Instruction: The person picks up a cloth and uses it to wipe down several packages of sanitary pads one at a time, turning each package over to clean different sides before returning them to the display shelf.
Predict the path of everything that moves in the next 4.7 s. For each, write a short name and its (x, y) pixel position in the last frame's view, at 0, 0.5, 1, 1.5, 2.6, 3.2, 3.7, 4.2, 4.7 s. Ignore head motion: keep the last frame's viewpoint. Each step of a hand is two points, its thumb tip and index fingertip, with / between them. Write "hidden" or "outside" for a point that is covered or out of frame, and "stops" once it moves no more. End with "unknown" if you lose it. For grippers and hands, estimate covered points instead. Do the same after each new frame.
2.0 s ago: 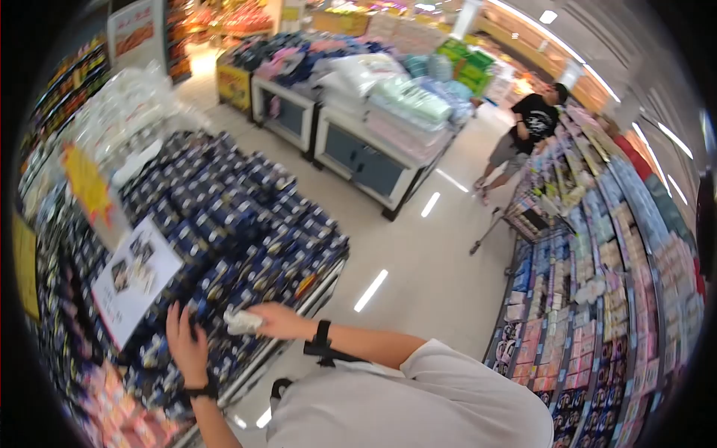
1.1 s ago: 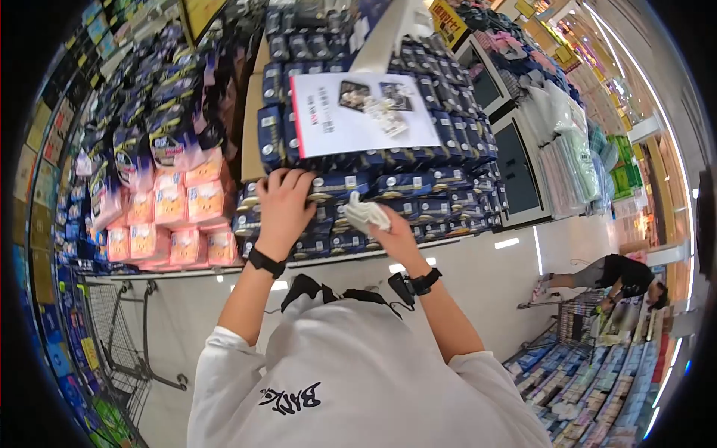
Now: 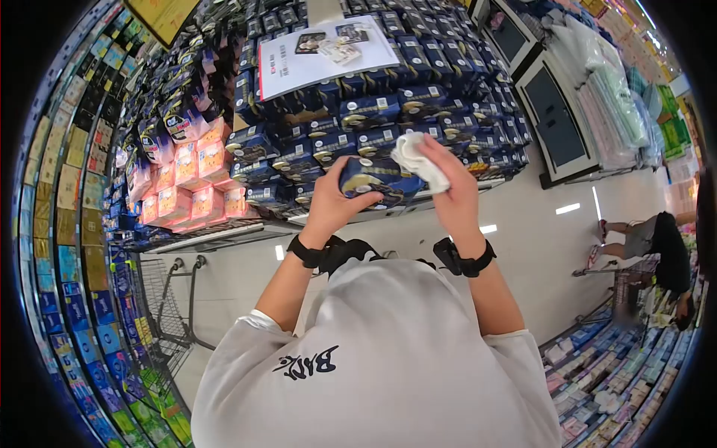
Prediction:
white cloth: (419, 160) (407, 203) (413, 178) (400, 188) (405, 198) (392, 206) (360, 202) (372, 166) (358, 203)
navy sanitary pad package: (379, 180) (394, 208) (383, 209) (373, 231) (365, 221) (378, 242) (356, 237) (363, 218) (355, 237)
left hand: (378, 191)/(363, 159) (406, 203)/(395, 174) (336, 194)/(380, 176) (333, 209)/(363, 192) (333, 222)/(357, 199) (367, 235)/(361, 204) (315, 209)/(338, 191) (322, 200)/(341, 189) (307, 200)/(325, 186)
right hand: (425, 177)/(415, 146) (431, 215)/(419, 193) (433, 196)/(413, 167) (409, 209)/(392, 194) (417, 214)/(400, 195) (413, 209)/(391, 189) (383, 216)/(359, 198) (386, 198)/(374, 162) (379, 217)/(358, 193)

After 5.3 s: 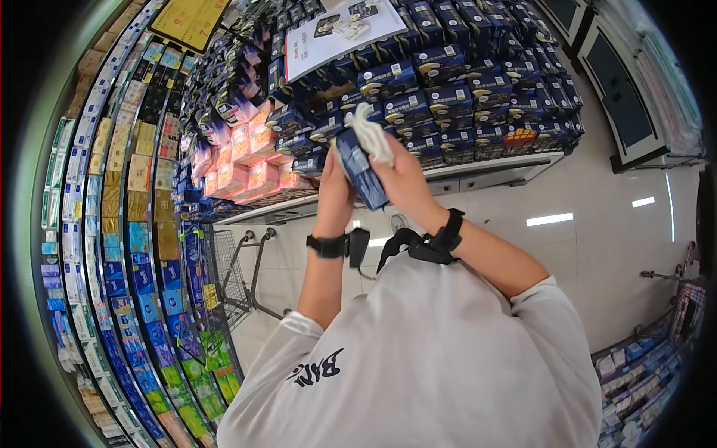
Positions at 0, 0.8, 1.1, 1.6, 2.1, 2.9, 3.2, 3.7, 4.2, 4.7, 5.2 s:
white cloth: (370, 134) (294, 212) (280, 230) (280, 203) (247, 174) (254, 110) (247, 143) (241, 140) (289, 112) (338, 131) (326, 153)
navy sanitary pad package: (361, 169) (287, 207) (286, 199) (268, 216) (250, 179) (260, 138) (260, 128) (258, 146) (274, 139) (314, 143) (314, 124)
left hand: (325, 149)/(344, 137) (255, 207)/(286, 175) (252, 213)/(276, 178) (244, 214)/(262, 190) (228, 181)/(239, 161) (238, 146)/(252, 134) (239, 141)/(253, 129) (248, 154)/(250, 145) (241, 150)/(244, 131) (268, 142)/(285, 122) (282, 120)/(283, 138)
right hand: (373, 162)/(367, 131) (316, 216)/(292, 210) (296, 234)/(278, 237) (298, 206)/(272, 200) (255, 182)/(242, 181) (263, 123)/(248, 101) (260, 143)/(240, 137) (254, 140)/(235, 136) (294, 133)/(286, 104) (337, 146)/(332, 118) (323, 139)/(330, 138)

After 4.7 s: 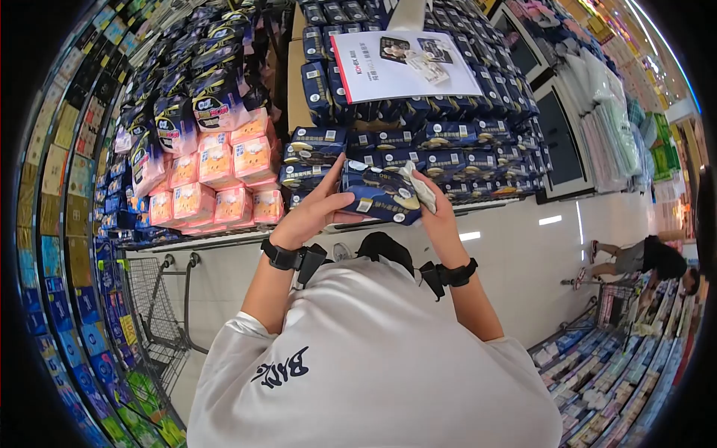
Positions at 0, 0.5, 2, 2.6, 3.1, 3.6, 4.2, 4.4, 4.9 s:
white cloth: (420, 187) (407, 210) (427, 160) (432, 163) (424, 175) (399, 167) (363, 168) (375, 165) (389, 171)
navy sanitary pad package: (379, 192) (383, 169) (398, 130) (390, 132) stops
navy sanitary pad package: (317, 144) (317, 144) (317, 144) (317, 144) (320, 146) (328, 165) (324, 191) (330, 180) (358, 199)
left hand: (347, 186)/(344, 156) (362, 158)/(332, 176) (382, 142)/(387, 124) (335, 143)/(331, 119) (312, 165)/(294, 131) (327, 188)/(307, 155) (330, 206)/(308, 183) (320, 189)/(318, 171) (326, 171)/(364, 159)
right hand: (416, 203)/(415, 170) (413, 196)/(406, 192) (430, 161)/(431, 141) (435, 165)/(433, 141) (429, 174)/(432, 144) (406, 180)/(400, 154) (380, 185)/(359, 158) (390, 184)/(375, 147) (393, 198)/(380, 170)

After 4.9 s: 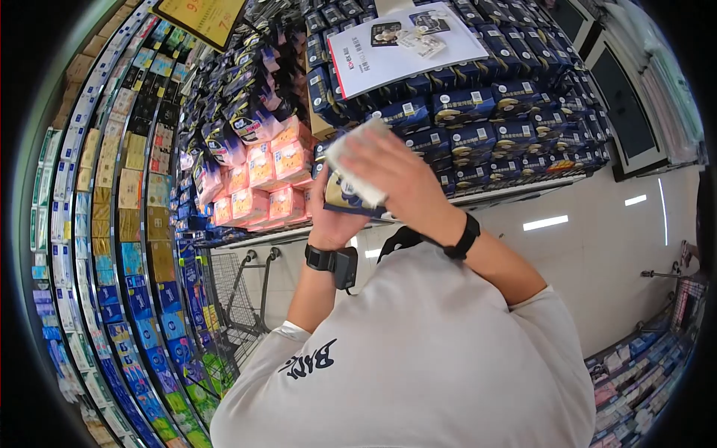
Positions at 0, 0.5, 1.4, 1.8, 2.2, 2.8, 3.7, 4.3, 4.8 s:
white cloth: (358, 160) (363, 182) (372, 175) (376, 171) (387, 164) (373, 169) (387, 173) (344, 174) (268, 243)
navy sanitary pad package: (351, 190) (335, 155) (366, 201) (361, 201) (342, 202) (330, 164) (334, 158) (321, 193) (278, 237)
left hand: (318, 168)/(356, 151) (308, 163)/(345, 141) (379, 218)/(365, 155) (372, 227)/(351, 160) (348, 227)/(333, 165) (310, 155)/(326, 145) (302, 155)/(325, 142) (300, 194)/(313, 183) (257, 227)/(276, 216)
right hand: (371, 186)/(343, 162) (377, 200)/(346, 185) (389, 187)/(358, 173) (385, 189)/(360, 173) (397, 172)/(371, 154) (389, 181)/(368, 141) (388, 179)/(378, 156) (355, 193)/(343, 161) (292, 253)/(255, 235)

